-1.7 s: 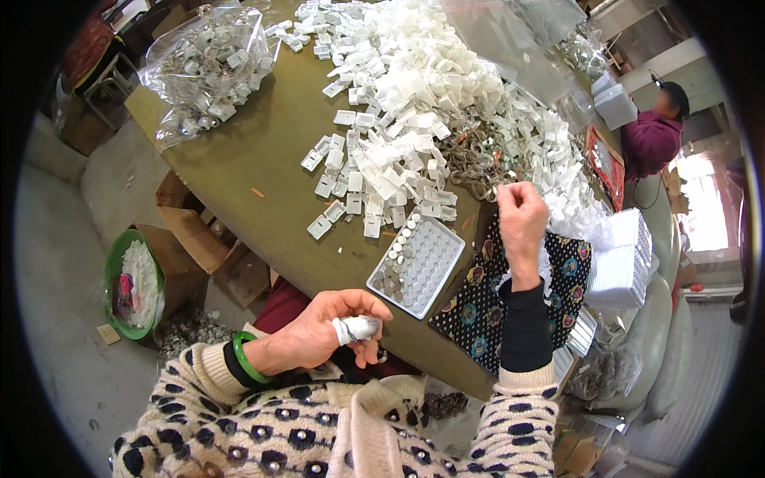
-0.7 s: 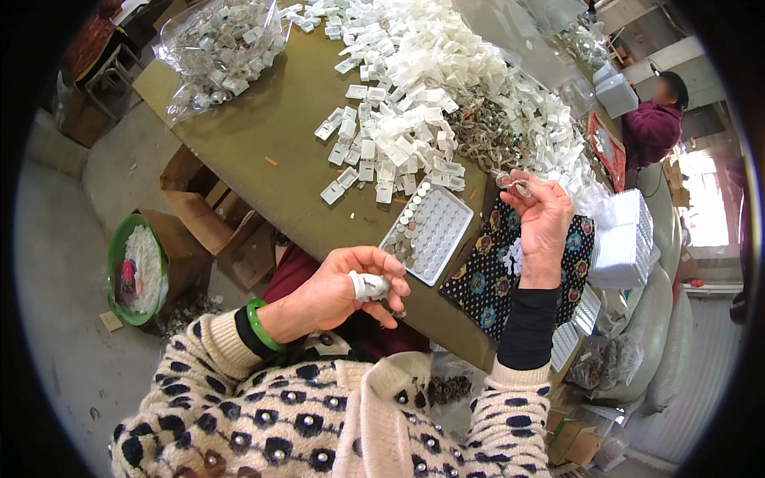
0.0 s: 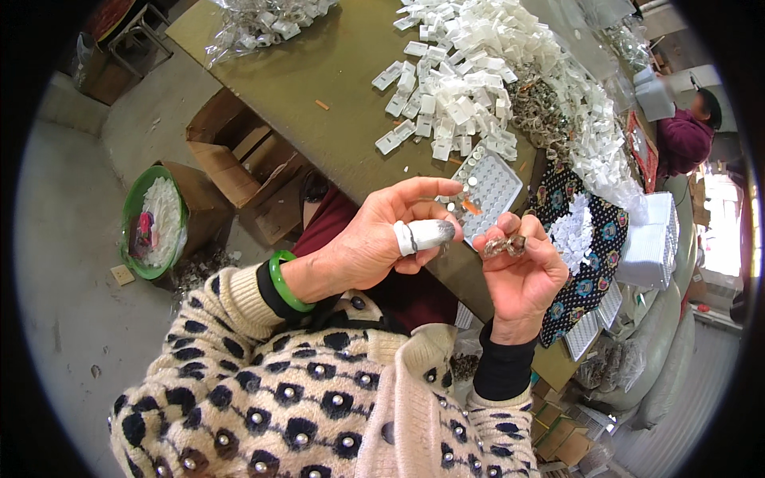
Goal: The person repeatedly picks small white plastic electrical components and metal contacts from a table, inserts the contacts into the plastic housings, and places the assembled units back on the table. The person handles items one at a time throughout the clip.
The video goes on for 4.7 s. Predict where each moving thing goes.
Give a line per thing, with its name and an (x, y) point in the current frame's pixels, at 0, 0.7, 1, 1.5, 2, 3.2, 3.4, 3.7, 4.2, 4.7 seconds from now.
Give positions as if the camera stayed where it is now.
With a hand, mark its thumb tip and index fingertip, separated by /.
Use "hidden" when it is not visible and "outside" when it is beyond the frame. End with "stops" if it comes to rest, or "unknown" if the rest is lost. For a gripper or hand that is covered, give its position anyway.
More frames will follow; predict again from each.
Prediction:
white hinged plastic housing: (394, 136) (394, 136) (394, 136) (394, 136) (394, 136) (431, 175) (442, 226) (455, 229) (450, 206) (444, 216)
coiled wire with small contact board: (497, 243) (469, 247) (460, 240) (459, 245) (446, 256) (466, 246) (458, 237) (470, 234) (462, 227) (448, 236)
assembled white housing with wire: (440, 249) (421, 239) (421, 237) (416, 266) (395, 275) (383, 173) (407, 206) (416, 225) (403, 215) (397, 220)
left hand: (445, 226)/(459, 187) (452, 252)/(453, 228) (454, 241)/(452, 228) (439, 229)/(444, 241) (425, 230)/(434, 252) (413, 188)/(407, 177) (433, 209)/(441, 206) (451, 241)/(466, 204) (428, 229)/(443, 203) (428, 243)/(439, 213)
right hand: (535, 242)/(533, 251) (459, 244)/(467, 240) (462, 247)/(465, 236) (457, 251)/(467, 241) (452, 261)/(456, 263) (460, 246)/(465, 242) (450, 239)/(459, 233) (474, 243)/(476, 232) (464, 243)/(471, 235) (456, 241)/(456, 235)

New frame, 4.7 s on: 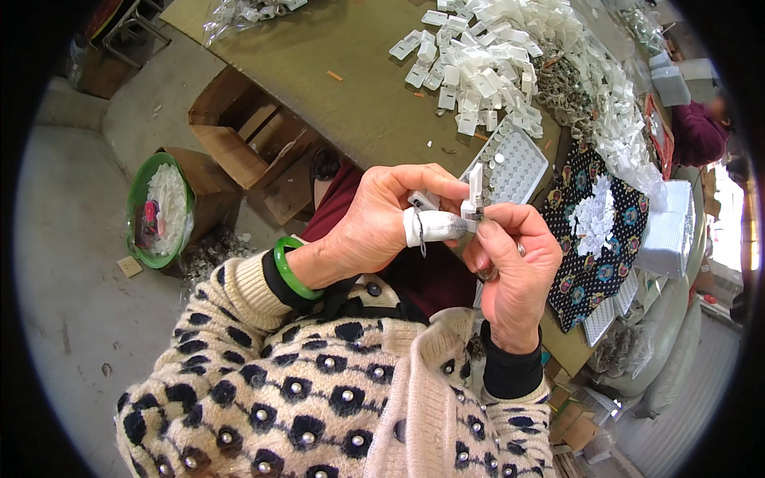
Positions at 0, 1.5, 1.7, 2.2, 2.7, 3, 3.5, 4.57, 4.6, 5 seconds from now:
white hinged plastic housing: (475, 196) (469, 191) (462, 189) (459, 187) (461, 212) (452, 194) (457, 198) (451, 200) (450, 199) (448, 212)
coiled wire with small contact board: (477, 217) (489, 227) (488, 225) (480, 234) (485, 251) (484, 246) (487, 255) (482, 255) (482, 257) (476, 256)
assembled white housing with wire: (422, 200) (425, 195) (419, 191) (412, 194) (414, 217) (415, 197) (414, 205) (408, 205) (408, 205) (404, 220)
left hand: (457, 225)/(467, 193) (466, 211)/(459, 180) (457, 197)/(454, 183) (454, 205)/(446, 174) (465, 228)/(455, 193) (449, 202)/(447, 182) (455, 215)/(444, 182) (449, 213)/(441, 178) (450, 215)/(440, 176) (453, 227)/(438, 190)
right hand: (486, 223)/(485, 217) (485, 218)/(492, 216) (478, 224)/(490, 220) (462, 227)/(477, 225) (466, 222)/(474, 230) (464, 225)/(472, 234) (468, 231)/(475, 238) (465, 233)/(469, 236) (465, 233)/(469, 237) (458, 224)/(472, 225)

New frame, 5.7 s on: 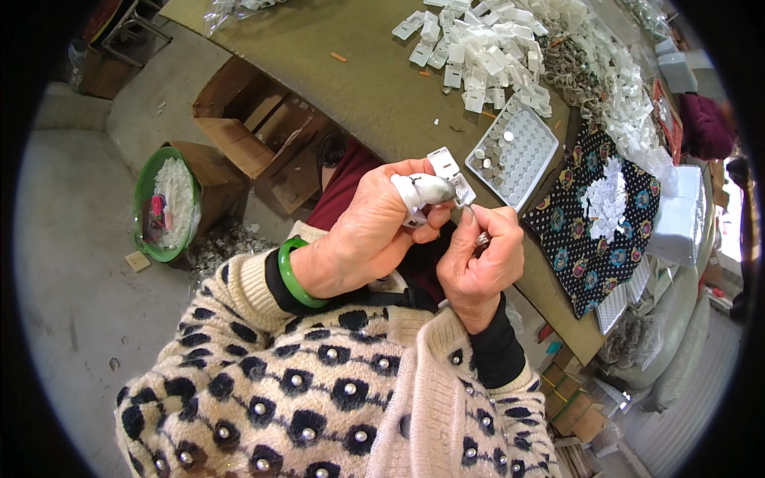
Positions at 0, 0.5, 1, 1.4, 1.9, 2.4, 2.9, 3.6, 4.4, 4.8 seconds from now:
white hinged plastic housing: (452, 176) (453, 175) (461, 174) (476, 188) (472, 204) (452, 200) (474, 182) (480, 171) (494, 180) (495, 183)
coiled wire with small contact board: (479, 234) (486, 221) (473, 234) (474, 215) (466, 237) (444, 250) (463, 236) (461, 220) (475, 228) (481, 202)
assembled white housing with wire: (415, 217) (420, 217) (419, 179) (425, 191) (421, 208) (421, 199) (428, 185) (433, 175) (443, 191) (443, 195)
silver button cell: hidden hidden hidden hidden hidden hidden (501, 164) (498, 172) (485, 195) (486, 198)
left hand: (442, 178)/(452, 176) (445, 177)/(453, 174) (457, 183)/(455, 152) (463, 206)/(466, 184) (452, 224)/(462, 200) (454, 212)/(454, 201) (460, 195)/(468, 184) (471, 186)/(473, 166) (480, 207)/(481, 175) (487, 215)/(486, 184)
right hand: (465, 209)/(479, 210) (469, 208)/(470, 213) (470, 214)/(469, 218) (488, 218)/(480, 197) (508, 205)/(517, 194) (516, 185)/(522, 183) (509, 171)/(511, 160) (503, 181)/(508, 169) (487, 206)/(495, 194) (490, 210)/(497, 198)

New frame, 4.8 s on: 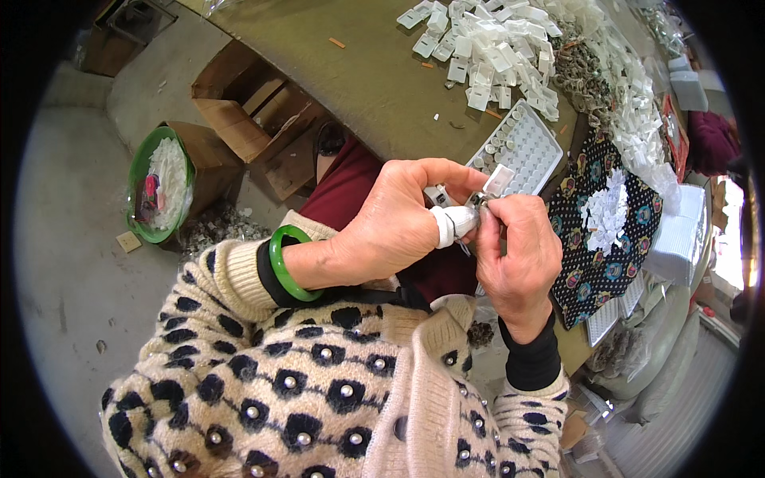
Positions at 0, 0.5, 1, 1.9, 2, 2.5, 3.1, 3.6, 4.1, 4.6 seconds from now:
white hinged plastic housing: (494, 186) (495, 190) (491, 192) (494, 219) (492, 220) (488, 242) (484, 225) (470, 193) (483, 186) (499, 197)
coiled wire with small contact board: (477, 206) (473, 207) (478, 211) (476, 219) (479, 219) (462, 240) (442, 265) (451, 253) (459, 245) (457, 262)
assembled white housing with wire: (438, 195) (439, 196) (434, 192) (437, 204) (432, 204) (430, 225) (413, 247) (406, 233) (419, 231) (436, 238)
silver button cell: (483, 202) (478, 204) (500, 208) hidden hidden hidden hidden hidden hidden hidden
silver button cell: hidden hidden hidden hidden hidden hidden hidden (495, 194) (492, 200) (491, 211)
left hand: (482, 220)/(483, 186) (476, 219)/(481, 188) (480, 213)/(479, 186) (475, 228)/(484, 192) (469, 229)/(473, 195) (463, 239)/(468, 221) (452, 213)/(470, 212) (447, 193)/(472, 186) (461, 192)/(481, 183) (474, 204)/(486, 199)
right hand: (485, 215)/(494, 203) (488, 213)/(490, 205) (502, 218)/(511, 203) (485, 223)/(495, 199) (495, 219)/(503, 205) (481, 231)/(487, 221) (516, 214)/(520, 197) (504, 200)/(506, 186) (492, 207)/(504, 194) (491, 217)/(506, 210)

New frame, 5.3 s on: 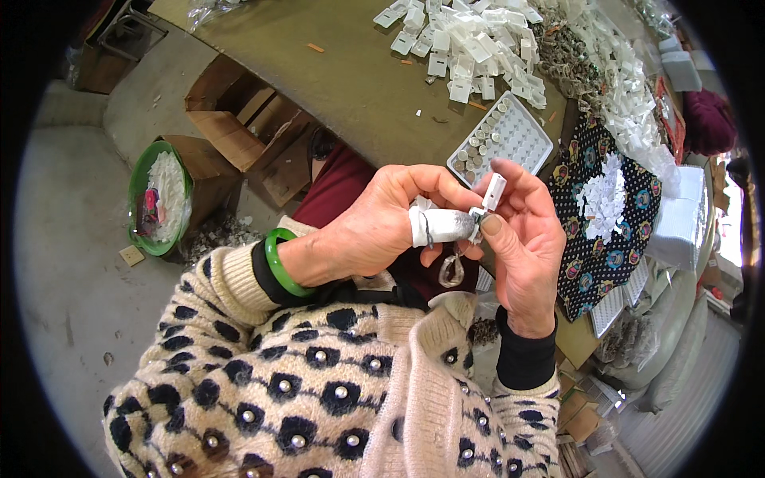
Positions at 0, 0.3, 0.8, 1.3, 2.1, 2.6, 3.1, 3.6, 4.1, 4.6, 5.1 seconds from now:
white hinged plastic housing: (489, 203) (484, 203) (473, 211) (471, 232) (468, 211) (474, 217) (472, 217) (461, 219) (457, 217) (460, 227) outside
coiled wire with small contact board: (452, 269) (436, 272) (436, 258) (445, 270) (477, 231) hidden hidden hidden hidden hidden hidden
assembled white housing with wire: (422, 204) (413, 243) (412, 205) (424, 253) (423, 233) (433, 233) (422, 236) (410, 240) (408, 237) (341, 44) outside
small white plastic tab: hidden hidden hidden hidden (592, 208) (564, 219) (529, 237) (478, 221) (468, 215) hidden hidden
left hand: (462, 213)/(475, 205) (450, 195)/(468, 197) (451, 210)/(463, 199) (459, 212)/(461, 221) (451, 196)/(464, 187) (458, 202)/(474, 195) (449, 193)/(473, 193) (436, 186)/(466, 196) (440, 192)/(462, 195) (455, 215)/(460, 213) unknown
right hand: (487, 213)/(497, 166) (502, 195)/(507, 172) (485, 208)/(494, 195) (458, 230)/(474, 203) (587, 225)/(592, 203) (565, 229)/(574, 218) (536, 239)/(538, 235) (483, 222)/(489, 218) (466, 217)/(475, 212) (474, 236)/(471, 227) (503, 236)/(507, 228)

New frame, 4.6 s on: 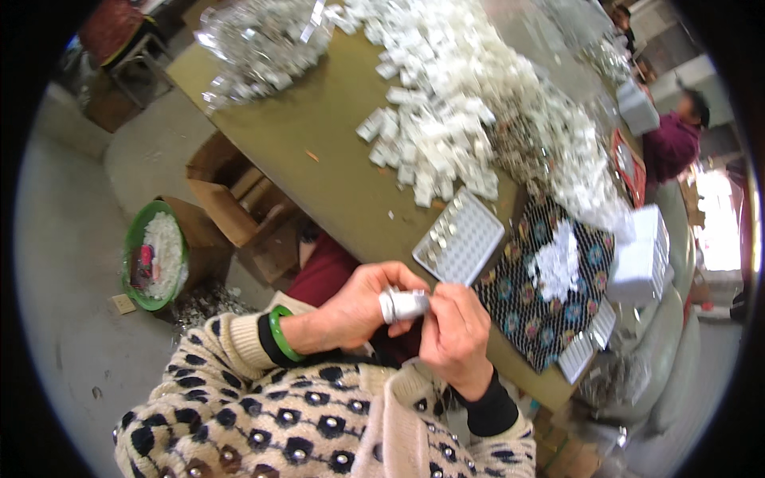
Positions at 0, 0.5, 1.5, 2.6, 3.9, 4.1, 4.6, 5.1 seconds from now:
white hinged plastic housing: (426, 302) (308, 3) hidden hidden hidden hidden hidden hidden
assembled white housing with wire: (336, 168) (295, 22) hidden hidden hidden hidden hidden hidden
coiled wire with small contact board: hidden hidden (561, 187) (466, 251) (435, 306) (435, 301) (429, 293) (426, 298)
left hand: (421, 293)/(425, 291) (308, 12)/outside (397, 239)/(374, 246) (426, 293)/(428, 252) (425, 314)/(437, 292) (427, 311)/(426, 295) (412, 289)/(417, 301) (410, 296)/(412, 305)
right hand: (437, 309)/(433, 301) (462, 306)/(464, 300) (567, 178)/(561, 181) (492, 260)/(486, 267) (446, 305)/(445, 300) (436, 309)/(444, 295) (428, 299)/(437, 293) (437, 301)/(441, 297)

